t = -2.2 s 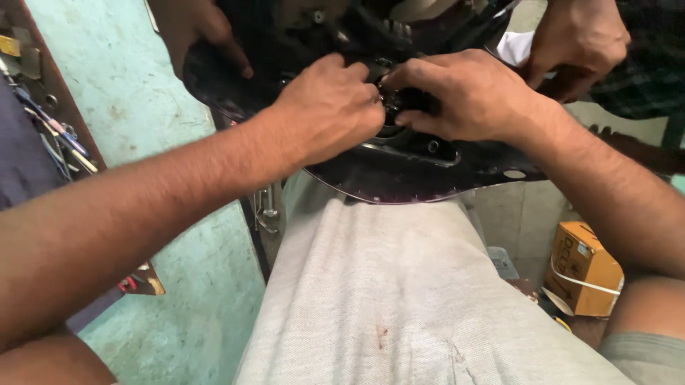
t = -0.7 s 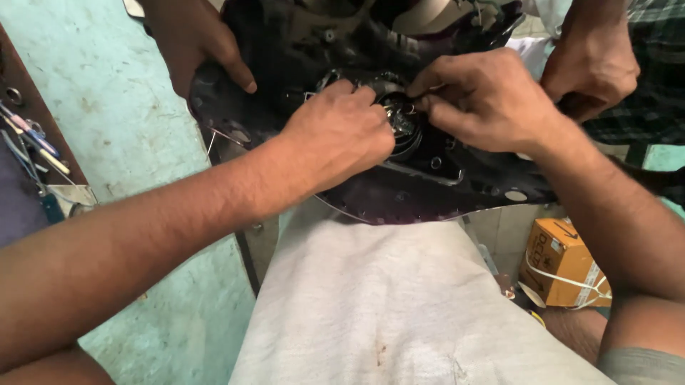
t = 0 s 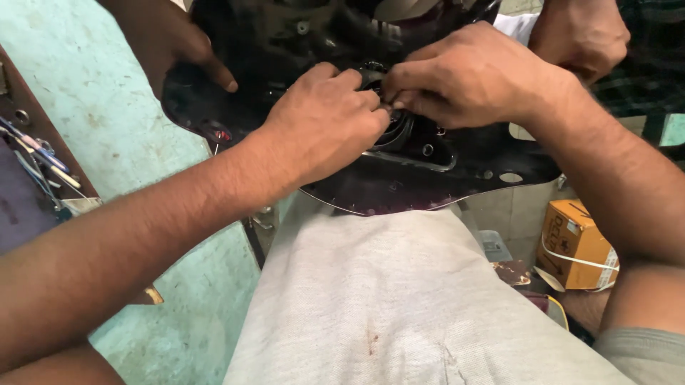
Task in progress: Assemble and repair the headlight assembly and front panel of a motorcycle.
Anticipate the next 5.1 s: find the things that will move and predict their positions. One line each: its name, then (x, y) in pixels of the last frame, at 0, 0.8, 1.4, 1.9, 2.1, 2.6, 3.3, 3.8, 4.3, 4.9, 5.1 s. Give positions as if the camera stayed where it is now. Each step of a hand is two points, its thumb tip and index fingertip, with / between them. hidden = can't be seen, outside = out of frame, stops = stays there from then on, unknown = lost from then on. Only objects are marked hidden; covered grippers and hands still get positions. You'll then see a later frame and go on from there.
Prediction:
black and purple headlight panel: (366, 111) (370, 112) (376, 111) (376, 109) (377, 110) (381, 111) (409, 135) (415, 134) (412, 125) stops
LED headlight bulb with round black base: (390, 110) (390, 108) (395, 109) (393, 108) (394, 108) (398, 110) (412, 125) (412, 121) (414, 116) (414, 115) (411, 121)
left hand: (365, 126)/(359, 120) (371, 128)/(379, 110) (375, 127)/(380, 111) (369, 124)/(385, 105) (369, 124)/(385, 103) (371, 125)/(386, 106) (426, 97)/(427, 81) (426, 104)/(421, 89) (428, 100)/(425, 88) (426, 98)/(413, 102) (422, 103)/(412, 102)
right hand: (404, 105)/(393, 90) (427, 98)/(399, 90) (420, 100)/(403, 81) (418, 100)/(399, 79) (423, 100)/(401, 84) (432, 112)/(405, 87) (593, 197)/(603, 163) (524, 188)/(547, 148) (434, 153)/(449, 116) (413, 142)/(432, 117) (412, 142)/(431, 112)

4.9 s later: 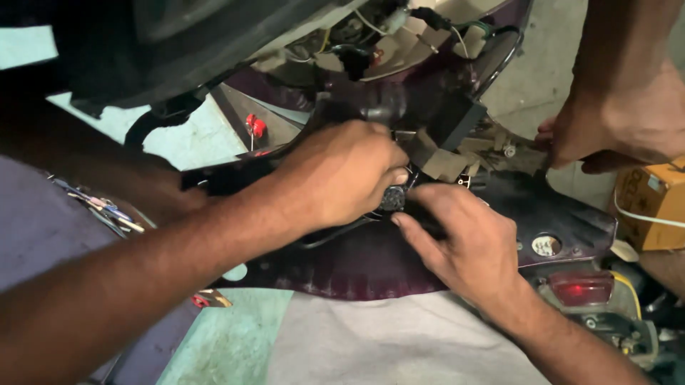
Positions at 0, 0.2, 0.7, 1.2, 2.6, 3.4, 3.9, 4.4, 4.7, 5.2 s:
black and purple headlight panel: (391, 203) (392, 205) (391, 204) (390, 209) (403, 224) (419, 218) (426, 213) (419, 209) (416, 198) (418, 200)
LED headlight bulb with round black base: (393, 198) (391, 203) (396, 205) (392, 208) (403, 213) (420, 207) (421, 199) (412, 188) stops
left hand: (403, 178)/(392, 177) (401, 182)/(392, 177) (393, 188)/(396, 176) (398, 188)/(400, 177) (420, 193)/(410, 184) (429, 206)/(424, 183) (424, 191)/(430, 175) (411, 205)/(420, 162) (407, 203)/(421, 159) (410, 204)/(421, 156)
right hand: (399, 221)/(418, 191) (398, 222)/(412, 192) (401, 224)/(413, 195) (399, 225)/(410, 198) (437, 228)/(436, 196) (460, 196)/(459, 190) (458, 198)/(471, 188) (458, 183)/(463, 172) (465, 168)/(453, 155) (458, 179)/(448, 165)

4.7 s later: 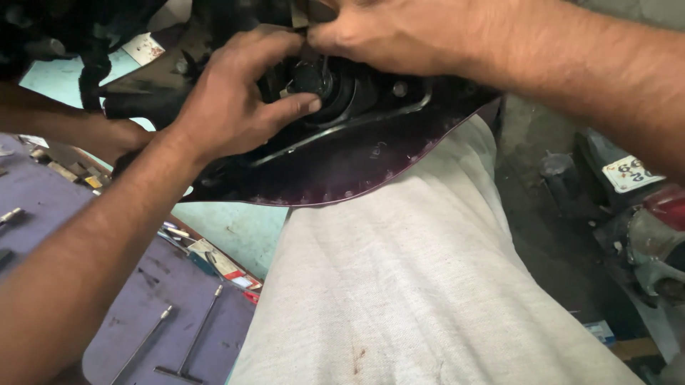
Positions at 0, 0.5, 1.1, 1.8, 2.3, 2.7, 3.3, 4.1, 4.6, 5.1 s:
black and purple headlight panel: (316, 96) (319, 98) (313, 100) (312, 100) (314, 96) (313, 98) (316, 101) (306, 93) (269, 70) (256, 72)
LED headlight bulb with round black base: (310, 79) (317, 82) (314, 84) (313, 82) (318, 78) (318, 82) (319, 86) (314, 80) (289, 69) (289, 69)
dusty round rubber boot: hidden hidden (298, 7) (317, 11) hidden hidden hidden hidden outside outside
left hand: (314, 106)/(304, 50) (319, 107)/(312, 50) (316, 113)/(312, 60) (314, 108)/(306, 55) (319, 106)/(311, 56) (321, 106)/(310, 65) (316, 109)/(311, 66) (299, 105)/(297, 51) (252, 130)/(227, 76) (236, 139)/(238, 100)
right hand: (347, 40)/(334, 33) (335, 52)/(325, 42) (334, 47)/(345, 34) (367, 82)/(324, 58) (379, 85)/(353, 63) (370, 85)/(367, 68) (363, 95)/(348, 75) (370, 101)/(328, 65) (335, 71)/(313, 41) (313, 58)/(277, 37)

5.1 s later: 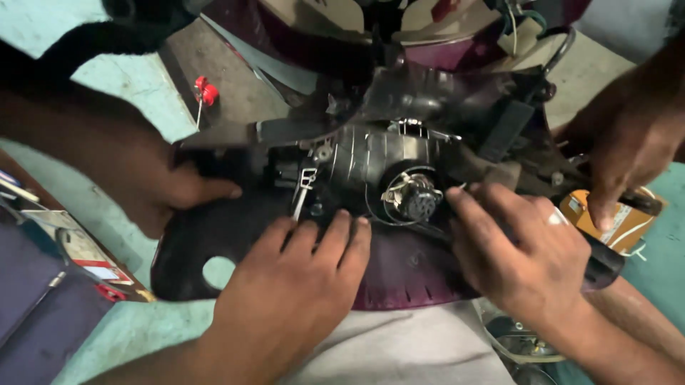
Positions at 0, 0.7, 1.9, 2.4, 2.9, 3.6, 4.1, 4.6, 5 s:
black and purple headlight panel: (391, 198) (379, 196) (384, 210) (385, 203) (391, 203) (388, 202) (394, 209) (391, 209) (392, 203)
LED headlight bulb with round black base: (417, 201) (417, 201) (411, 218) (412, 212) (415, 213) (415, 210) (417, 213) (413, 210) (413, 207)
left hand: (341, 269)/(357, 220) (368, 271)/(346, 233) (388, 231)/(399, 189) (394, 228)/(393, 187) (395, 224)/(392, 189) (414, 236)/(423, 196) stops
right hand: (460, 216)/(451, 192) (470, 214)/(433, 181) (428, 231)/(429, 194) (425, 233)/(432, 191) (426, 234)/(437, 189) (466, 219)/(448, 194) (476, 229)/(459, 211) (505, 189)/(547, 204) (452, 220)/(452, 206)

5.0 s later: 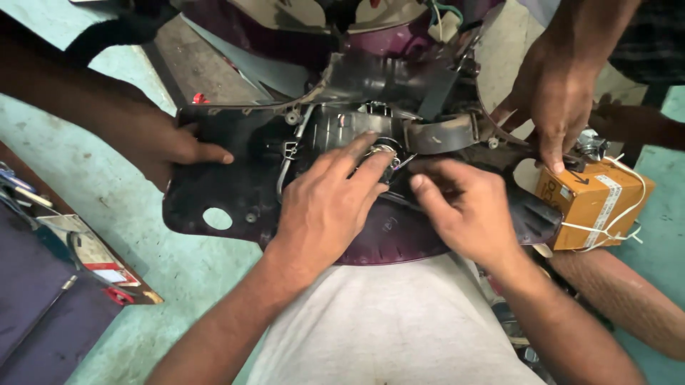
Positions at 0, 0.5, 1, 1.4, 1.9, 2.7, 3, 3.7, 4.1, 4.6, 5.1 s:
black and purple headlight panel: (366, 163) (368, 162) (367, 161) (371, 159) (370, 163) (367, 160) (369, 160) (371, 165) (367, 165) (362, 155) (368, 148)
dusty round rubber boot: (440, 135) (439, 134) (438, 140) (436, 140) (436, 141) (435, 137) (437, 138) (422, 148) (414, 144) (426, 121) (454, 112)
left hand: (383, 188)/(387, 149) (384, 187)/(388, 149) (386, 185)/(386, 148) (386, 184)/(386, 147) (383, 186)/(378, 143) (373, 187)/(363, 133) (383, 189)/(374, 139) (383, 186)/(373, 151) (379, 186)/(370, 151) (283, 198)/(282, 185) (274, 179)/(268, 167)
right hand: (417, 176)/(418, 166) (404, 157)/(408, 170) (405, 155)/(410, 159) (404, 154)/(409, 150) (405, 160)/(404, 149) (387, 181)/(392, 150) (389, 175)/(392, 148) (385, 174)/(390, 143) (384, 169)/(389, 154) (376, 191)/(391, 147) (387, 167)/(404, 127)

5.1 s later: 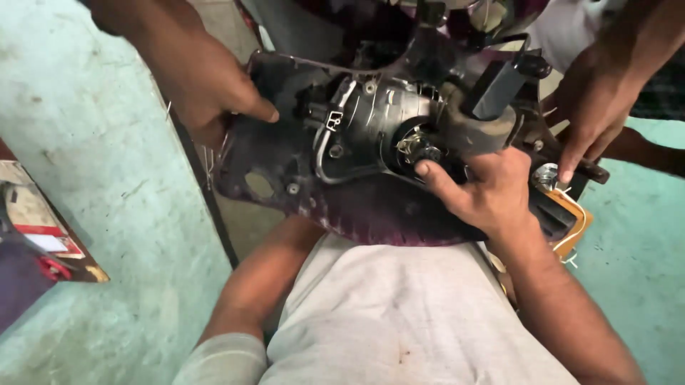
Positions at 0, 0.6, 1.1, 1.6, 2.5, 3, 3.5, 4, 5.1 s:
black and purple headlight panel: (396, 144) (408, 152) (396, 157) (427, 201) (431, 209) (418, 199) (410, 192) (420, 198) (431, 200)
LED headlight bulb with round black base: (424, 153) (424, 153) (424, 153) (417, 175) (410, 188) (406, 183) (402, 178) (404, 170) (412, 173)
dusty round rubber boot: (478, 126) (479, 122) (433, 113) (433, 113) (433, 113) (433, 113) (425, 114) (408, 92) hidden
left hand: (286, 160)/(280, 147) (283, 154)/(271, 137) (379, 264)/(379, 246) (424, 196)/(442, 173) (410, 215)/(443, 187) (400, 220)/(435, 180) (399, 212)/(434, 176) (399, 209)/(423, 166) (408, 207)/(442, 172)
right hand: (422, 162)/(446, 127) (461, 173)/(462, 162) (590, 256)/(585, 224) (536, 256)/(546, 192) (537, 263)/(553, 217) (585, 275)/(628, 242) (496, 179)/(510, 179) (482, 155)/(490, 150) (481, 223)/(489, 195)

